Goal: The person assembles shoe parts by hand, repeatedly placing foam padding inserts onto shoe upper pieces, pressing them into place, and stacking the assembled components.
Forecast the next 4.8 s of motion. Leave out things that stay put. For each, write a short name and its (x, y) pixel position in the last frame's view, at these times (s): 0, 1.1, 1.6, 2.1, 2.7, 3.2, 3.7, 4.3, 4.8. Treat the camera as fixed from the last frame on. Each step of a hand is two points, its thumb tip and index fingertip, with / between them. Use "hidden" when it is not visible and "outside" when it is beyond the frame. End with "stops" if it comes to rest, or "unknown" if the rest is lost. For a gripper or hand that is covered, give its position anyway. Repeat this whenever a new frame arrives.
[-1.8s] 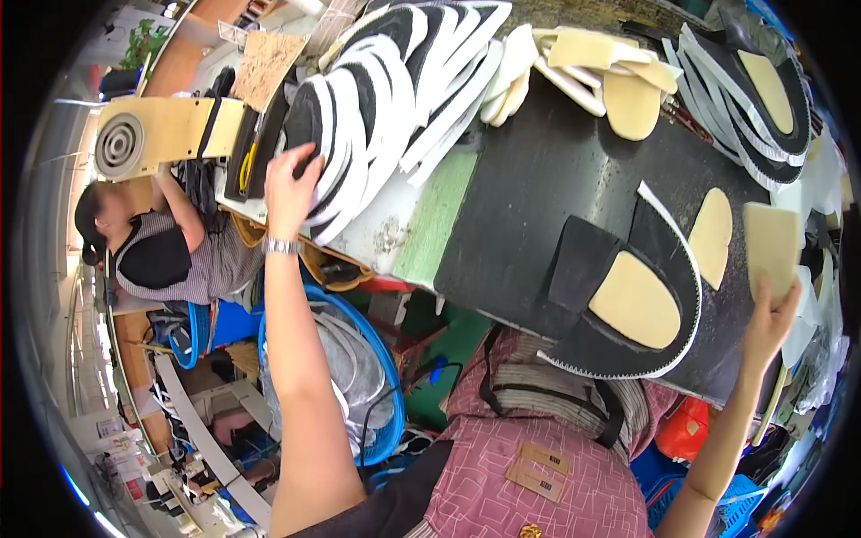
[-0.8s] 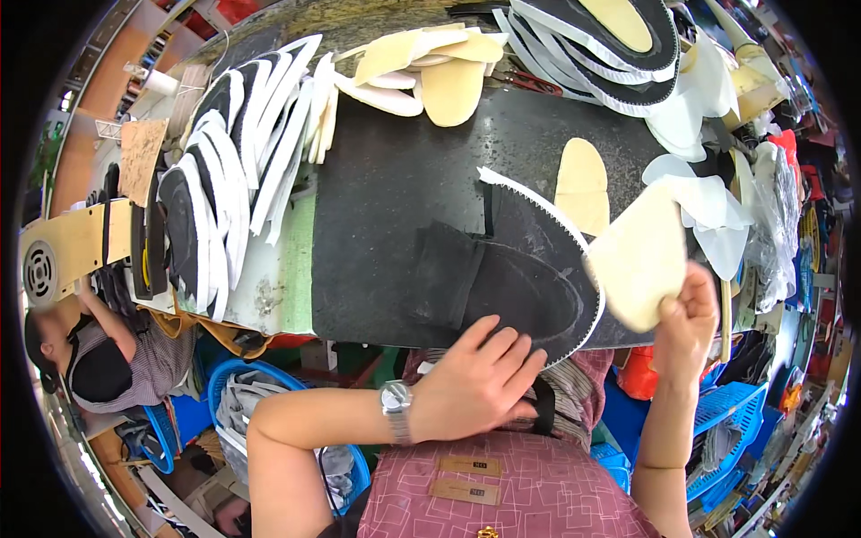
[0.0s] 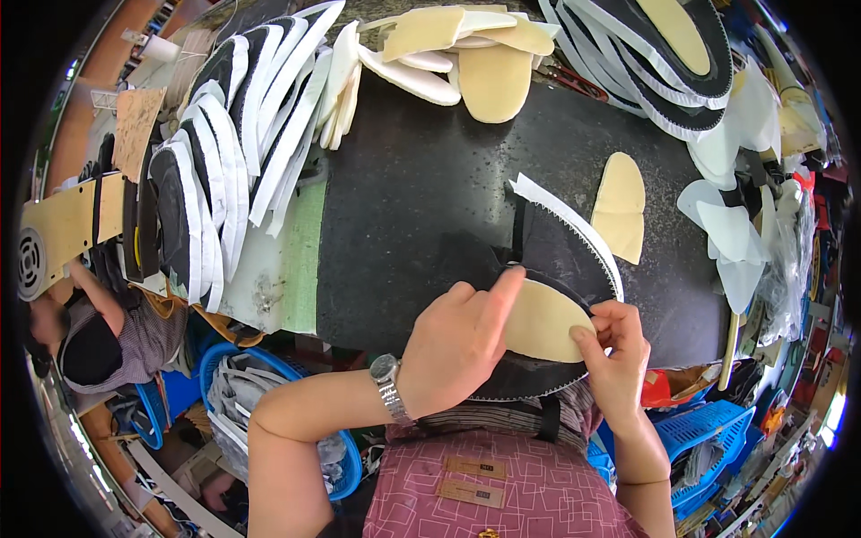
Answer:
black shoe upper with white trim: (175, 215) (189, 255) (548, 296) (548, 296) (548, 296) (548, 296) hidden hidden hidden
black shoe upper with white trim: hidden hidden (174, 209) (174, 209) (174, 209) (171, 207) (579, 348) (613, 351) (613, 351)
beige foam pad: (619, 207) (660, 224) (580, 373) (554, 330) (543, 329) (543, 329) (543, 329) (543, 329) hidden
beige foam pad: hidden hidden hidden hidden hidden (455, 41) (557, 50) (738, 311) (603, 379)
left hand: (493, 327)/(513, 271) (272, 330)/(258, 292) (528, 410)/(526, 313) (502, 327)/(513, 265) (255, 230)/(214, 196) (171, 231)/(147, 216) (485, 435)/(523, 417) (498, 200)/(527, 139) (515, 368)/(526, 327)
right hand: (576, 331)/(594, 308) (688, 202)/(684, 197) (625, 389)/(635, 380) (592, 346)/(594, 347) (569, 76)/(576, 68) (477, 25)/(475, 7) (581, 32)/(555, 8) (741, 301)/(752, 234) (638, 382)/(634, 362)

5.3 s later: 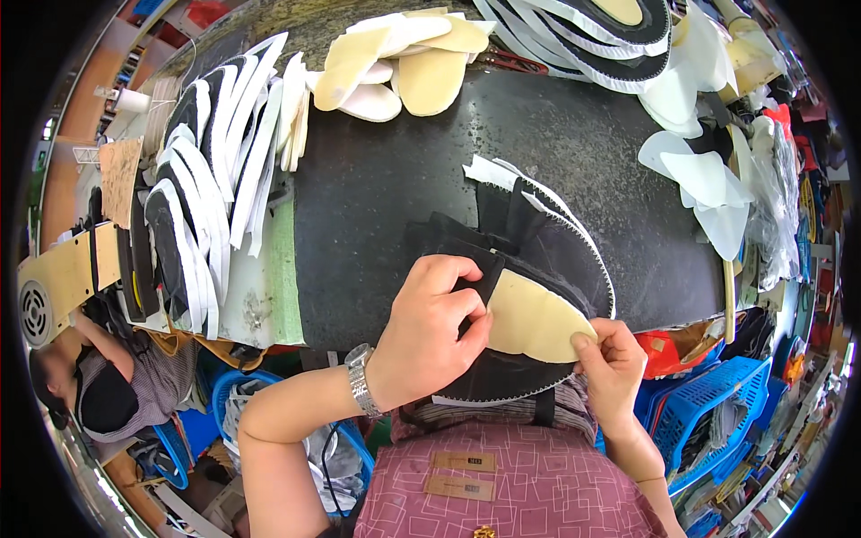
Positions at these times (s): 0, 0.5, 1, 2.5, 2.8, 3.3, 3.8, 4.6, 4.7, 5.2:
black shoe upper with white trim: (525, 303) (523, 304) (531, 320) (364, 18) stops
black shoe upper with white trim: (168, 249) (168, 249) (168, 249) (168, 249) (168, 249) (139, 249) (522, 265) (524, 277) stops
beige foam pad: (538, 319) (540, 315) (543, 343) (366, 12) stops
beige foam pad: hidden hidden hidden hidden (436, 110) (377, 54) (629, 153) (550, 394) (556, 336) (532, 301)
beige foam pad with white back: hidden hidden hidden hidden hidden (427, 38) (708, 139) (618, 199) stops
pile of beige and white foam pads: (400, 63) (400, 63) (400, 63) (508, 70) (525, 74) stops
left hand: (486, 319)/(475, 318) (491, 342)/(522, 319) (478, 314)/(504, 271) (489, 124)/(514, 72) (439, 194)/(448, 158) (164, 293)/(152, 284) (533, 376)/(549, 313) (535, 426)/(552, 384) (507, 361)/(501, 274) (484, 315)/(474, 248)
right hand: (576, 336)/(578, 333) (584, 322)/(614, 303) (563, 311)/(556, 216) (550, 59)/(578, 8) (464, 95)/(458, 50) (473, 56)/(465, 42) (724, 155)/(711, 134) (579, 358)/(563, 341) (587, 330)/(578, 311) (565, 302)/(580, 273)

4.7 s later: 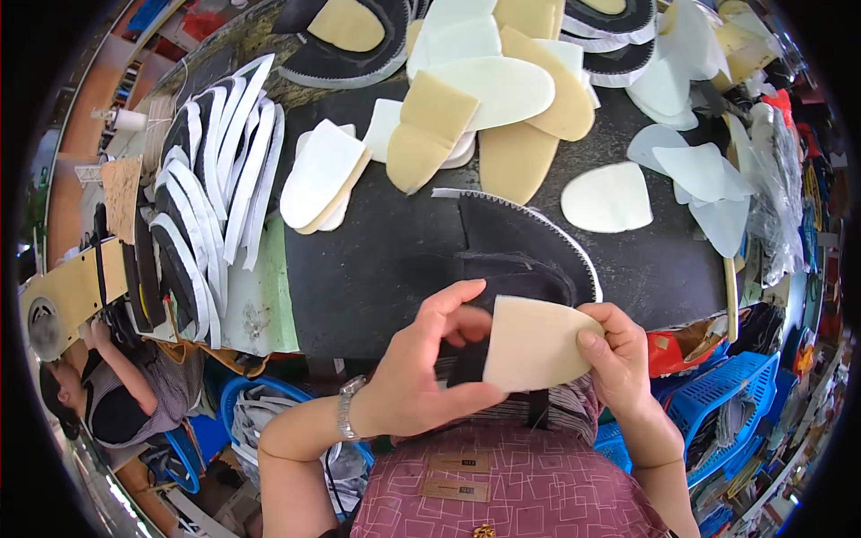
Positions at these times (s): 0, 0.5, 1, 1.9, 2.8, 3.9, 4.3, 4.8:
black shoe upper with white trim: (178, 272) (178, 272) (178, 272) (182, 261) (180, 271) (508, 298) (491, 301) (491, 296)
beige foam pad: (538, 344) (517, 308) (503, 301) (509, 306) (509, 306) hidden hidden hidden
beige foam pad with white back: (607, 198) (607, 198) (607, 198) (640, 222) (625, 243) (556, 272) (547, 273) (508, 308)
left hand: (487, 370)/(478, 285) (471, 323)/(457, 258) (490, 350)/(513, 322) (202, 286)/(186, 268) (207, 296)/(198, 282) (464, 320)/(462, 313) (405, 288)/(417, 273) (458, 306)/(448, 296)
right hand: (573, 337)/(565, 318) (554, 307)/(569, 278) (543, 300)/(557, 270) (672, 245)/(693, 221) (660, 250)/(667, 222) (602, 291)/(601, 274) (595, 290)/(595, 277) (560, 312)/(572, 283)

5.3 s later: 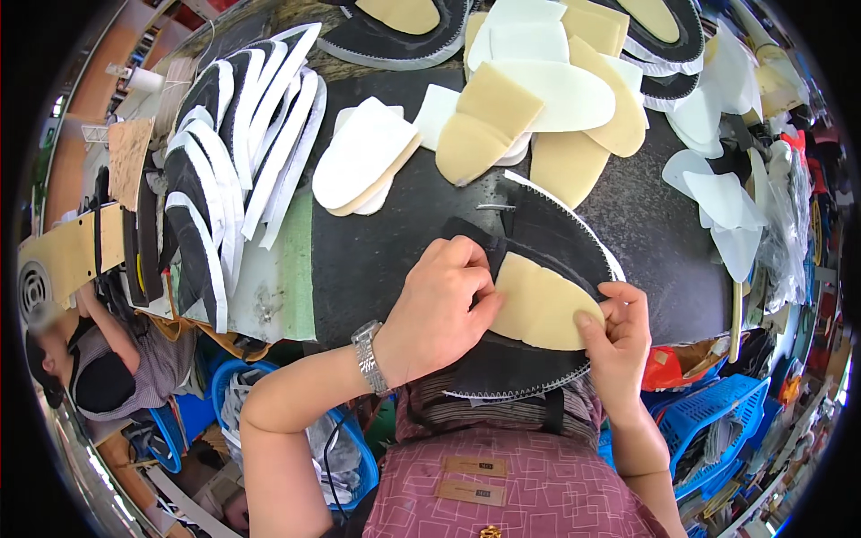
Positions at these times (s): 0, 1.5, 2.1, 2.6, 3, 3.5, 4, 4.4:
black shoe upper with white trim: (531, 296) (527, 317) hidden hidden hidden hidden hidden hidden
black shoe upper with white trim: (195, 256) (284, 243) (540, 282) (540, 282) (540, 282) (540, 282) (540, 282) hidden
black shoe upper with white trim: hidden hidden (183, 198) (183, 198) (183, 198) (183, 198) (355, 229) (539, 286)
beige foam pad with white back: (543, 304) (537, 323) hidden hidden hidden hidden hidden hidden
beige foam pad: (487, 124) (608, 103) (572, 356) (528, 304) (523, 296) (534, 296) (534, 296) hidden
beige foam pad with white back: (562, 95) (562, 95) (562, 95) (562, 95) (562, 95) (544, 96) (599, 36) (582, 324)
left hand: (498, 301)/(484, 298) (259, 339)/(233, 306) (553, 367)/(539, 272) (477, 301)/(462, 233) (506, 334)/(546, 303) (258, 237)/(200, 202) (361, 361)/(346, 330) (526, 384)/(491, 261)
right hand: (579, 315)/(599, 287) (640, 84)/(629, 57) (575, 365)/(588, 285) (573, 310)/(594, 261) (566, 298)/(584, 270) (601, 125)/(585, 81) (626, 61)/(625, 60) (626, 348)/(628, 317)

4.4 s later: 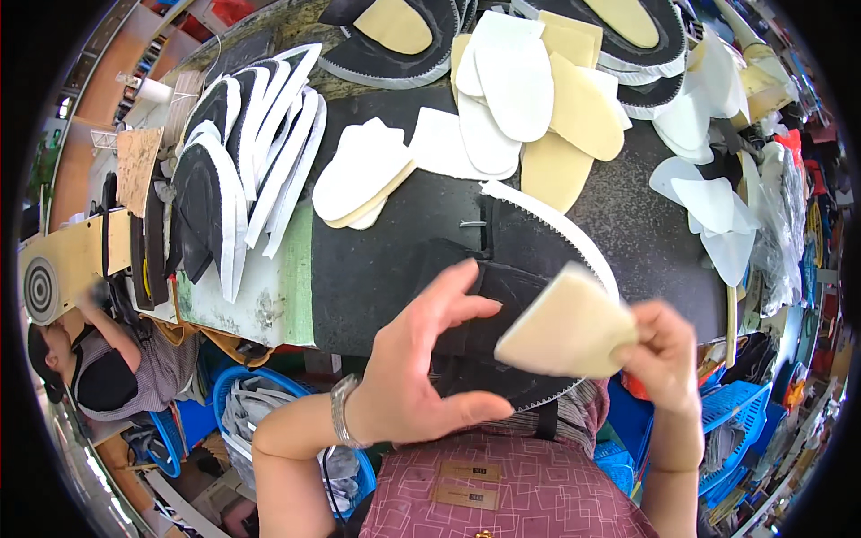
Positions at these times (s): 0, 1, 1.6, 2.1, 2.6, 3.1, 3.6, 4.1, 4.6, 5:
black shoe upper with white trim: (518, 289) (518, 289) (417, 68) (375, 49) stops
black shoe upper with white trim: (204, 208) (204, 208) (204, 208) (147, 245) (517, 286) (503, 289) (500, 294) stops
beige foam pad with white back: (565, 327) (528, 317) (427, 56) (364, 37) stops
beige foam pad with white back: (514, 81) (514, 81) (513, 78) (512, 77) (573, 30) (546, 300) (559, 273) (525, 319) (514, 313) (503, 308)
left hand: (508, 382)/(472, 266) (490, 359)/(520, 329) (252, 249)/(193, 219) (179, 288)/(174, 283) (526, 393)/(529, 338) (465, 320)/(465, 284) (452, 332)/(451, 324) (433, 357)/(442, 339) (468, 393)/(487, 333) (477, 390)/(484, 325)
right hand: (612, 351)/(614, 321) (580, 322)/(595, 287) (511, 55)/(489, 27) (523, 142)/(499, 94) (610, 39)/(593, 34) (604, 312)/(598, 300) (607, 304)/(603, 289) (576, 319)/(576, 297) (558, 317)/(561, 300) (546, 314)/(547, 294)

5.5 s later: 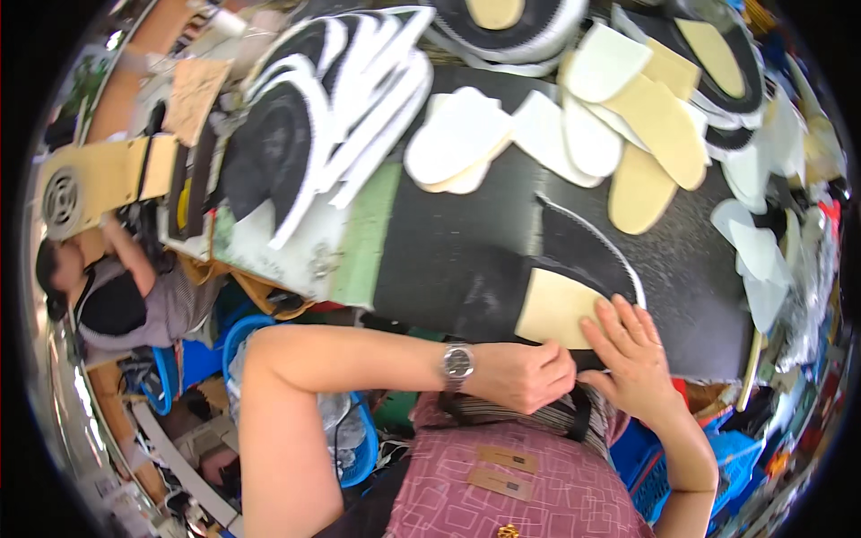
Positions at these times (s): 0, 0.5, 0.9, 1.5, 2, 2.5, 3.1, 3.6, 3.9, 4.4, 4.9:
black shoe upper with white trim: (276, 155) (276, 155) (276, 155) (196, 143) (577, 278) (567, 286) (567, 286) (567, 286) (567, 286) (567, 286) hidden
black shoe upper with white trim: hidden hidden hidden hidden (271, 118) (271, 118) (271, 118) (271, 118) (271, 118) (215, 92) (530, 222)
beige foam pad with white back: (558, 309) (564, 300) (565, 284) (565, 284) hidden hidden hidden hidden hidden hidden hidden
beige foam pad with white back: (605, 62) (605, 62) (605, 62) (652, 44) (742, 154) (781, 159) (578, 307) (559, 293) (563, 300) (563, 300) hidden
beige foam pad: (666, 132) (666, 132) (666, 132) (680, 145) (691, 156) (684, 148) (668, 131) (668, 131) (669, 133) (645, 134) (738, 203)
left hand: (543, 382)/(556, 364) (498, 375)/(509, 365) (411, 279)/(396, 239) (202, 215)/(189, 204) (565, 372)/(575, 312) (703, 140)/(690, 115) (525, 297)/(517, 211) (530, 333)/(564, 308) (470, 263)/(490, 226) (207, 176)/(191, 151) (529, 375)/(558, 329)
right hand: (584, 380)/(586, 323) (605, 346)/(601, 307) (604, 259)/(614, 215) (675, 54)/(662, 62) (750, 221)/(747, 199) (800, 249)/(792, 210) (616, 322)/(625, 309) (598, 310)/(603, 310) (691, 174)/(712, 164) (652, 167)/(646, 144) (751, 244)/(744, 221)

